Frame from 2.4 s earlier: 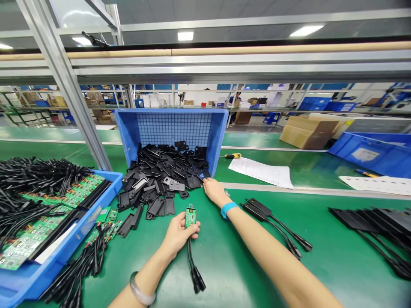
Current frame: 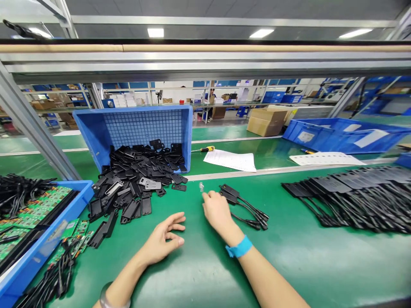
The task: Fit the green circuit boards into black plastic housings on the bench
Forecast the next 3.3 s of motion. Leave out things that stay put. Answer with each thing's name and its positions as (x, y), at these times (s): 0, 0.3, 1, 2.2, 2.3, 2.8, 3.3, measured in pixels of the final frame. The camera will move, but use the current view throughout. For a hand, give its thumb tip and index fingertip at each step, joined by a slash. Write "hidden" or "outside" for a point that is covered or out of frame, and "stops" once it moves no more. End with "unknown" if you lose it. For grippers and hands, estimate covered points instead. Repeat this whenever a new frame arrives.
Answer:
green circuit board with black cables: hidden hidden (70, 235) (169, 212) (170, 211) (167, 214) (168, 219)
left hand: (183, 240)/(184, 214) (162, 220)/(166, 208) (62, 248)/(67, 238) (170, 222)/(170, 215) (165, 213)/(169, 214) (170, 220)/(167, 206) (167, 213)/(167, 208)
right hand: (209, 202)/(204, 200) (184, 221)/(180, 219) (180, 226)/(175, 226) (175, 218)/(177, 215) (177, 216)/(177, 214) (176, 218)/(174, 216) (173, 223)/(170, 221)

